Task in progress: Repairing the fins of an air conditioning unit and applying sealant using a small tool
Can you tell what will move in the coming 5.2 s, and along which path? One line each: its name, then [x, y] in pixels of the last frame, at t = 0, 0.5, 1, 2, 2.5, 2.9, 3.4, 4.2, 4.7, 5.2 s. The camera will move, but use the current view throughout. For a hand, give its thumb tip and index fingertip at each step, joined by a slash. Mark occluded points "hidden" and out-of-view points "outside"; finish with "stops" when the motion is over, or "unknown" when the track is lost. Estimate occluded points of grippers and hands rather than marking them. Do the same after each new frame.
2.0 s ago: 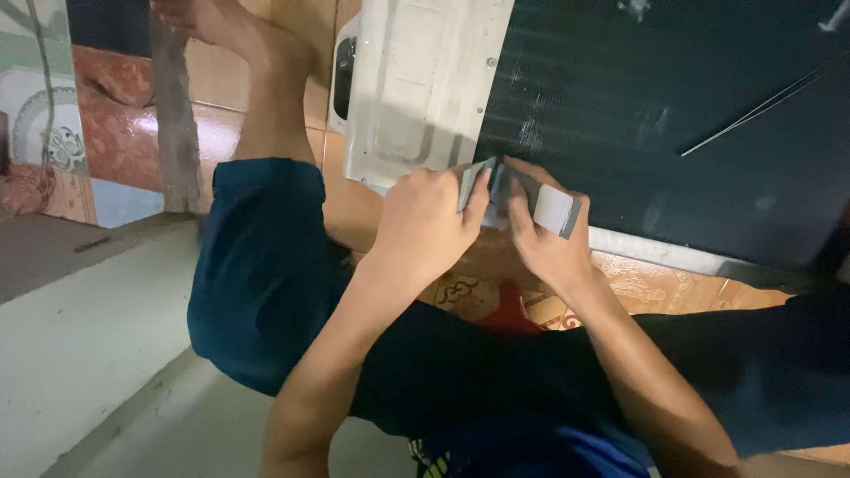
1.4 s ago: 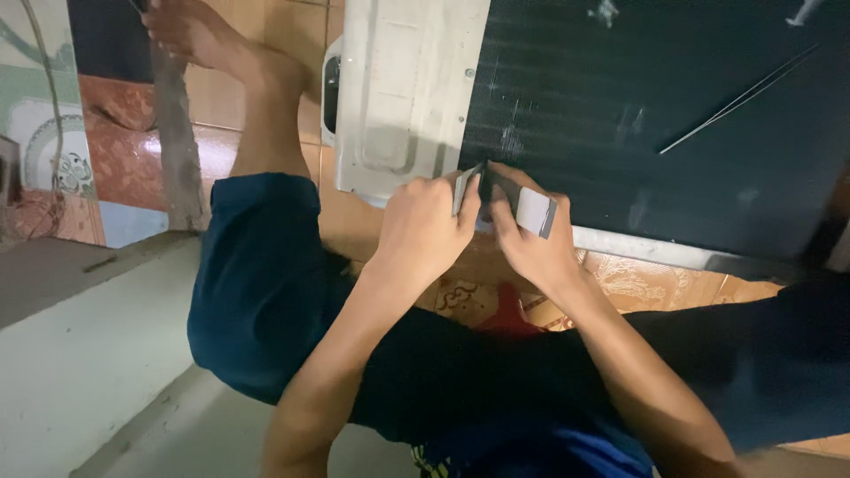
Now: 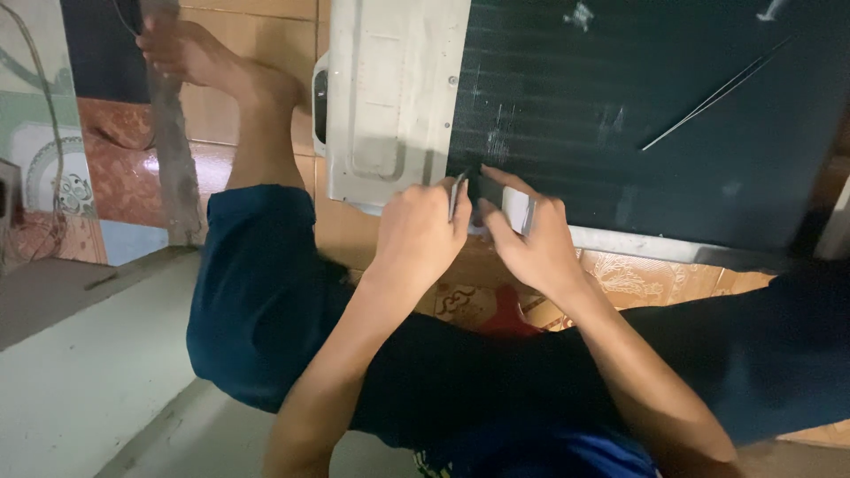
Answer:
plain grey metal plate: [457, 195] [455, 198] [460, 200] [370, 269] [315, 397] [419, 263] [371, 242] [386, 185] [405, 191] [406, 190]
grey metal plate with white label: [505, 203] [500, 204] [512, 209] outside outside outside outside [537, 196] [532, 196] [526, 198]
left hand: [461, 188]/[451, 204] [466, 189]/[452, 209] [469, 193]/[451, 219] [408, 288]/[393, 271] [335, 422]/[321, 380] [426, 286]/[435, 251] [395, 263]/[403, 229] [398, 197]/[402, 164] [421, 204]/[426, 173] [427, 196]/[420, 187]
right hand: [490, 208]/[478, 174] [490, 221]/[481, 180] [497, 225]/[481, 188] outside [795, 446]/[826, 409] [832, 417]/[845, 363] outside [493, 211]/[498, 169] [493, 209]/[488, 176] [491, 205]/[486, 177]

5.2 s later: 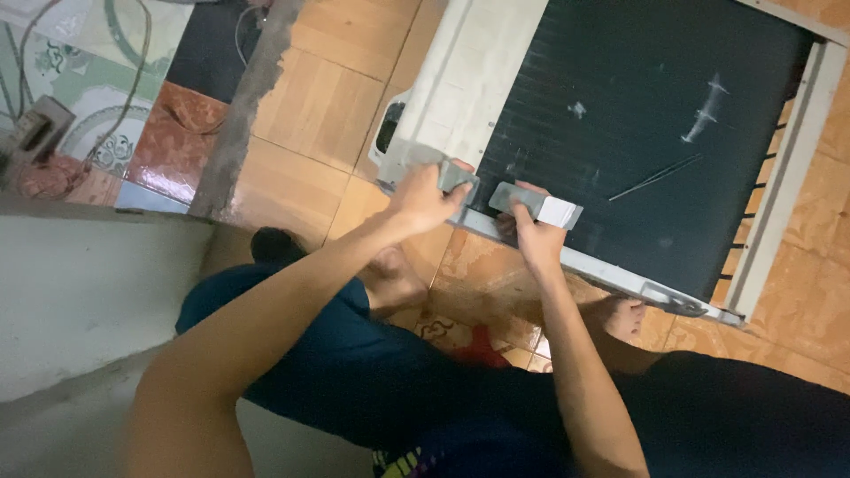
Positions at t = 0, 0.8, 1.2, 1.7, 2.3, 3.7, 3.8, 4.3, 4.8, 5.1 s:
plain grey metal plate: [456, 181] [475, 171] [478, 170] [497, 140] [491, 122] [460, 175] [460, 174] [458, 180] [460, 194] [460, 199]
grey metal plate with white label: [535, 206] [535, 204] [552, 196] [610, 186] [603, 219] [530, 221] [529, 222] [529, 231] [525, 228] [522, 228]
left hand: [472, 184]/[463, 184] [483, 180]/[480, 171] [483, 181]/[485, 165] [504, 147]/[522, 130] [502, 122]/[490, 105] [467, 184]/[476, 172] [470, 183]/[478, 171] [460, 209]/[473, 171] [460, 216]/[472, 186] [461, 218]/[472, 187]
right hand: [510, 207]/[511, 187] [509, 206]/[514, 187] [523, 191]/[565, 166] [580, 177]/[617, 156] [585, 221]/[599, 203] [490, 232]/[513, 202] [490, 232]/[513, 203] [488, 237]/[512, 214] [491, 234]/[506, 207] [489, 232]/[503, 205]

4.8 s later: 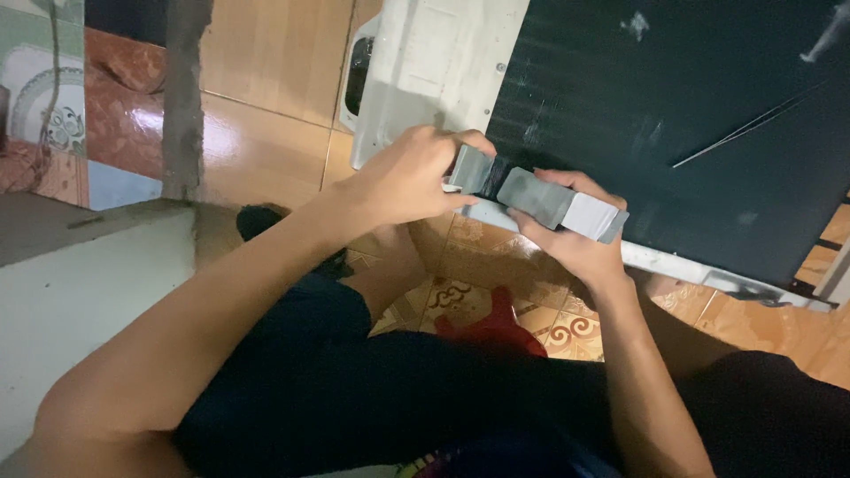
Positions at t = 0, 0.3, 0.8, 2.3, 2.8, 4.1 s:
grey metal plate with white label: [562, 206] [556, 207] [558, 201] [548, 199] [543, 202] [541, 187]
left hand: [470, 201]/[485, 155] [471, 202]/[486, 154] [470, 204]/[484, 161] [476, 206]/[483, 160] [482, 211]/[479, 162] [488, 166]/[476, 178]
right hand: [513, 213]/[535, 176] [511, 212]/[531, 174] [510, 206]/[534, 168] [510, 208]/[526, 170] [508, 215]/[522, 174] [533, 182]/[514, 162]

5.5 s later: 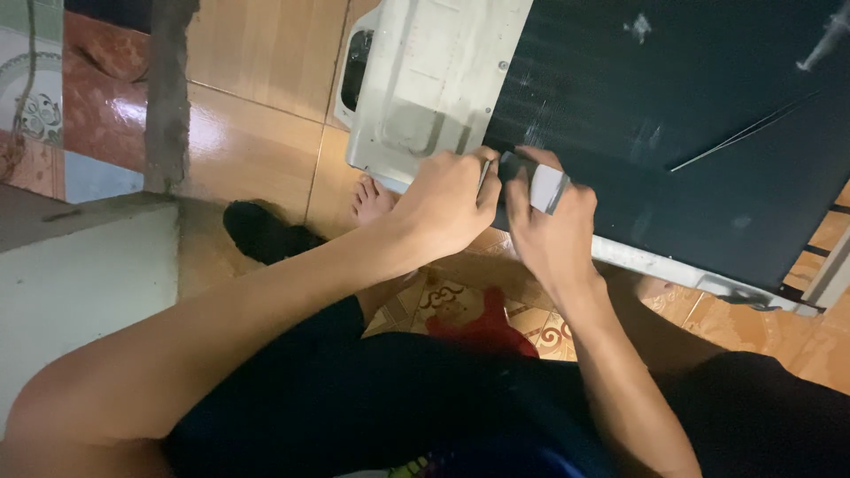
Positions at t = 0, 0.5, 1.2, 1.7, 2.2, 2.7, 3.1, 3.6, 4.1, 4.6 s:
grey metal plate with white label: [535, 182] [552, 187] [540, 185] [518, 189] [542, 190] [544, 189] [541, 194] [546, 193] stops
left hand: [493, 170]/[495, 169] [493, 164]/[490, 167] [495, 160]/[487, 167] [499, 168]/[494, 165] [494, 163]/[484, 166] [491, 156]/[482, 177] stops
right hand: [524, 174]/[510, 151] [539, 176]/[525, 155] [527, 176]/[514, 150] [502, 179]/[499, 158] [520, 184]/[510, 164] [526, 185]/[514, 166] [521, 182]/[512, 167] [526, 182]/[512, 163] [522, 182]/[512, 166] [531, 177]/[516, 158]

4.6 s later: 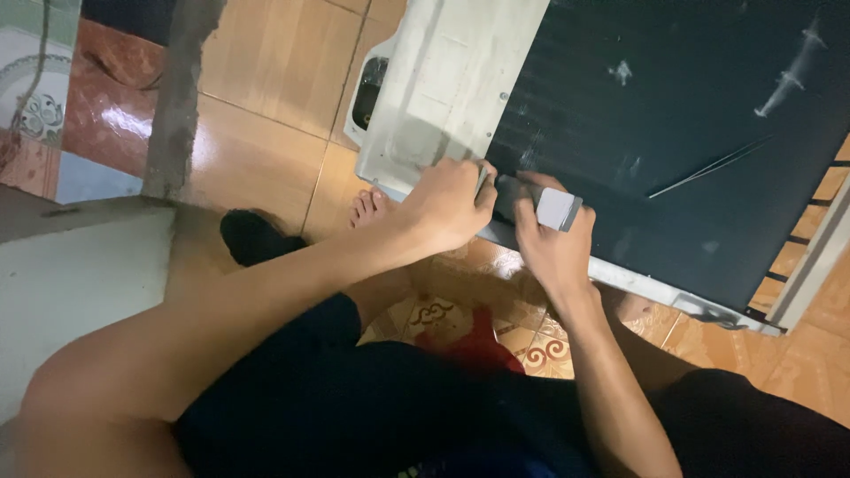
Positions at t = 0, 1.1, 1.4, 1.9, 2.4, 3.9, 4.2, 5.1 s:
plain grey metal plate: [482, 179] [473, 167] [472, 169] [468, 165] [469, 159] [478, 177] [481, 177] [486, 170]
grey metal plate with white label: [542, 203] [550, 191] [547, 192] [542, 191] [525, 175] [532, 195] stops
left hand: [496, 178]/[480, 193] [490, 169]/[485, 182] [484, 164]/[482, 178] [481, 161]/[482, 174] [485, 154]/[471, 176] [496, 175]/[489, 178] [497, 173]/[492, 176] [491, 174]/[490, 187]
right hand: [528, 193]/[515, 176] [535, 181]/[528, 163] [535, 185]/[526, 160] [530, 178]/[522, 163] [516, 171]/[506, 161] [512, 188]/[507, 179] [520, 187]/[510, 171] [509, 190]/[505, 184]

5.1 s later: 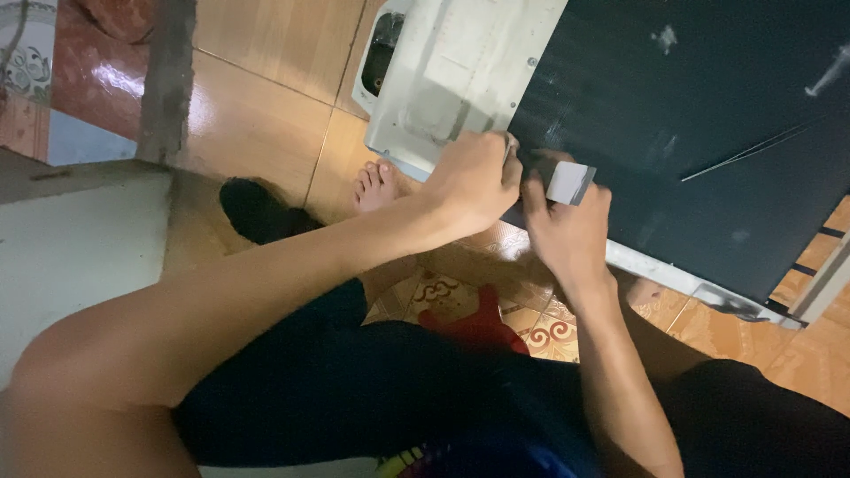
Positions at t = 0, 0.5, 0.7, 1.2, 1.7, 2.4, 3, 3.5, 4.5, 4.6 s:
plain grey metal plate: [507, 151] [519, 159] [518, 158] [510, 156] [507, 164] [505, 148] [503, 148] [503, 144] [518, 136] [519, 136]
grey metal plate with white label: [559, 179] [558, 183] [555, 184] [557, 188] [546, 193] [567, 189] [571, 185] [562, 187] [589, 193] [588, 192]
left hand: [514, 157]/[509, 169] [515, 170]/[507, 182] [516, 168]/[507, 180] [514, 161]/[500, 188] [520, 160]/[502, 181] [512, 140]/[506, 167] [520, 143]/[512, 154] [514, 137]/[513, 145] [535, 130]/[535, 126] [536, 132]/[536, 131]
right hand: [533, 174]/[527, 168] [531, 178]/[527, 191] [529, 179]/[528, 206] [533, 184]/[524, 167] [521, 188]/[521, 173] [542, 186]/[536, 163] [546, 180]/[538, 156] [544, 179]/[534, 156] [574, 177]/[572, 156] [574, 175]/[573, 155]

